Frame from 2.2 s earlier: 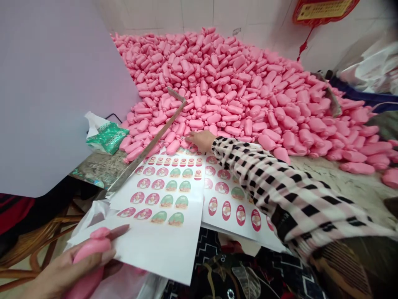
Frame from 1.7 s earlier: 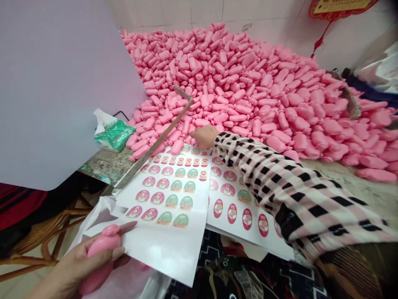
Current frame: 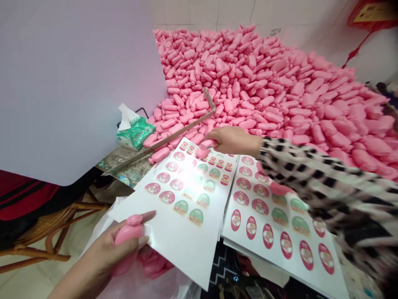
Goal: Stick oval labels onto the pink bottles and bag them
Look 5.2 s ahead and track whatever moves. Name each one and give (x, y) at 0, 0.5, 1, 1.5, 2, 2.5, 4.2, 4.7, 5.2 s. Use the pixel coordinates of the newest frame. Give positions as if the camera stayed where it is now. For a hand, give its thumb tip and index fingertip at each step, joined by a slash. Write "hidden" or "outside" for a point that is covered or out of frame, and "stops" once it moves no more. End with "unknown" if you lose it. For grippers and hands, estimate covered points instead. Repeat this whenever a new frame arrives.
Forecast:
white sticker sheet: (180, 203) (186, 199) (185, 201) (184, 203) (193, 180) (191, 174) hidden (186, 166) (186, 166)
pink plastic bottle: (127, 245) (125, 242) (128, 243) (131, 244) (154, 205) (156, 194) hidden (193, 146) (192, 147)
pink plastic bottle: (210, 143) (246, 167) (253, 171) (259, 176) (266, 180) stops
pink plastic bottle: (202, 152) (202, 152) (202, 152) (206, 150) (254, 158) hidden (291, 170) stops
right hand: (217, 146)/(209, 145) (253, 167)/(241, 159) (210, 154)/(207, 146) (217, 152)/(213, 144) (266, 160)/(258, 153) (214, 139)/(205, 137) (280, 172)/(266, 161) (256, 153)/(245, 147) (198, 141)/(200, 132)

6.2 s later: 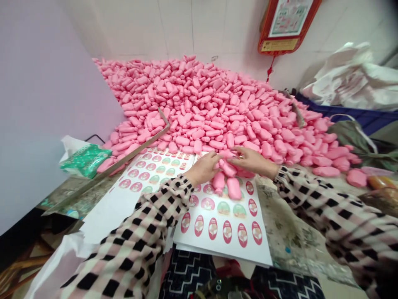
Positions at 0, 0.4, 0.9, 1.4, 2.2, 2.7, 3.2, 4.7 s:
pink plastic bottle: (215, 165) (209, 173) (209, 173) (209, 173) (202, 184) (224, 214) (250, 201) (250, 206)
pink plastic bottle: hidden hidden hidden (247, 153) (259, 163) (262, 166) stops
left hand: (220, 167)/(225, 159) (180, 152)/(175, 151) (179, 146)/(176, 148) (213, 151)/(210, 147) (221, 175)/(218, 174) (227, 193)/(236, 206) (258, 210)/(256, 201) (259, 216)/(256, 197)
right hand: (228, 160)/(230, 150) (231, 164)/(232, 152) (238, 163)/(238, 152) (254, 161)/(253, 154) (260, 171)/(258, 162) (240, 192)/(235, 187) (261, 184)/(258, 184) (259, 187)/(259, 188)

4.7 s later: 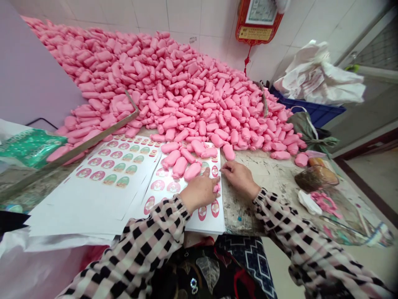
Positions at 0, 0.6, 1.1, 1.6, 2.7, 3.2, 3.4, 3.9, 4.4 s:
pink plastic bottle: (215, 189) (216, 188) (215, 188) (216, 188) (199, 194) (200, 194) (200, 195) (200, 199) (199, 200)
pink oval label: hidden hidden hidden hidden (202, 195) (200, 196) (200, 196) (200, 201) (199, 202)
left hand: (219, 195)/(219, 180) (218, 196)/(219, 181) (219, 196)/(221, 180) (218, 197)/(222, 183) (190, 174)/(206, 183) (189, 174)/(210, 183) (189, 174)/(210, 183) (202, 183)/(210, 183) (210, 211)/(209, 189)
right hand: (223, 170)/(223, 172) (221, 168)/(222, 171) (220, 168)/(223, 171) (219, 168)/(222, 171) (206, 192)/(213, 193) (203, 194)/(209, 195) (203, 194)/(209, 196) (205, 195)/(209, 196) (207, 195)/(213, 190)

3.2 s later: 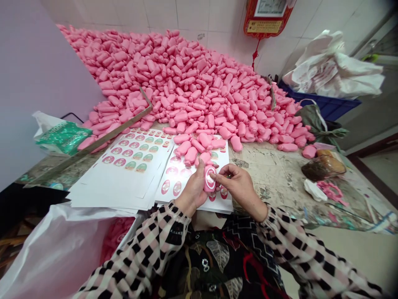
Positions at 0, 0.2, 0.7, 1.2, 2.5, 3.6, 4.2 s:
pink plastic bottle: (236, 144) (236, 144) (236, 144) (236, 144) (242, 158) (222, 189) (222, 190)
pink oval label: (223, 160) (223, 160) (223, 160) (223, 160) (223, 160) (223, 160) (224, 174)
left hand: (201, 158)/(220, 167) (201, 158)/(220, 167) (213, 164)/(220, 167) (220, 188)/(219, 172) (106, 230)/(109, 223) (225, 192)/(228, 181) (223, 194)/(228, 181)
right hand: (214, 175)/(219, 178) (214, 175)/(219, 178) (215, 177)/(219, 179) (217, 176)/(222, 173) (241, 161)/(242, 154) (232, 171)/(233, 174) (232, 172)/(232, 174)

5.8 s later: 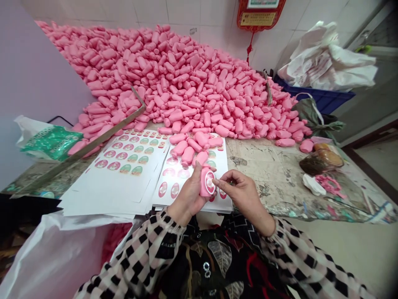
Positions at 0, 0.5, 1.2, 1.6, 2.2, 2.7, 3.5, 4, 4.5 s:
pink plastic bottle: (201, 158) (201, 158) (201, 158) (201, 158) (197, 161) (197, 183) (221, 213) stops
pink plastic bottle: (206, 182) (206, 182) (209, 191) (149, 223) hidden hidden hidden hidden hidden
pink oval label: (210, 182) (208, 181) (210, 188) (151, 228) hidden hidden hidden hidden hidden
left hand: (198, 161)/(213, 170) (199, 163)/(213, 171) (221, 197)/(215, 184) (162, 243)/(159, 206) (120, 237)/(127, 218) (190, 171)/(203, 179) (217, 217)/(230, 202) (216, 219)/(228, 201) (219, 219)/(232, 202)
right hand: (216, 181)/(222, 185) (213, 180)/(218, 185) (214, 185)/(218, 180) (216, 188)/(216, 180) (207, 165)/(201, 161) (210, 184)/(197, 169) (233, 186)/(233, 188) (233, 189)/(232, 191) (229, 188)/(233, 192)

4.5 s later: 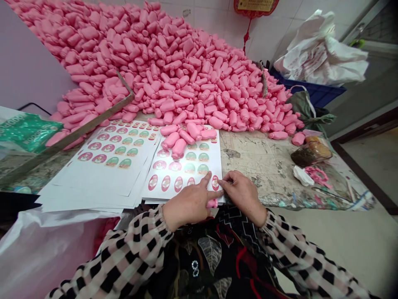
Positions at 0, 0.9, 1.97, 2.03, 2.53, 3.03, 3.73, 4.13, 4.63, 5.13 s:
pink plastic bottle: (211, 203) (192, 196) (191, 196) (190, 196) (161, 220) hidden hidden hidden hidden hidden
pink plastic bottle: (178, 148) (178, 148) (178, 148) (178, 148) (178, 148) (177, 148) (194, 192) (204, 208) (206, 209) (208, 208)
pink oval label: (215, 183) (220, 174) (197, 191) (194, 193) (166, 222) hidden hidden hidden hidden hidden
left hand: (210, 210)/(223, 193) (199, 180)/(206, 177) (205, 199)/(201, 179) (204, 206)/(201, 182) (179, 237)/(175, 203) (73, 247)/(81, 229) (199, 199)/(200, 193) (198, 212)/(209, 196) (197, 213)/(210, 194) (197, 214)/(211, 191)
right hand: (221, 180)/(224, 184) (224, 174)/(230, 177) (204, 190)/(208, 191) (206, 189)/(209, 190) (185, 189)/(190, 193) (179, 156)/(174, 155) (217, 181)/(215, 182) (213, 181)/(214, 183) (213, 185)/(212, 188) (207, 184)/(211, 188)

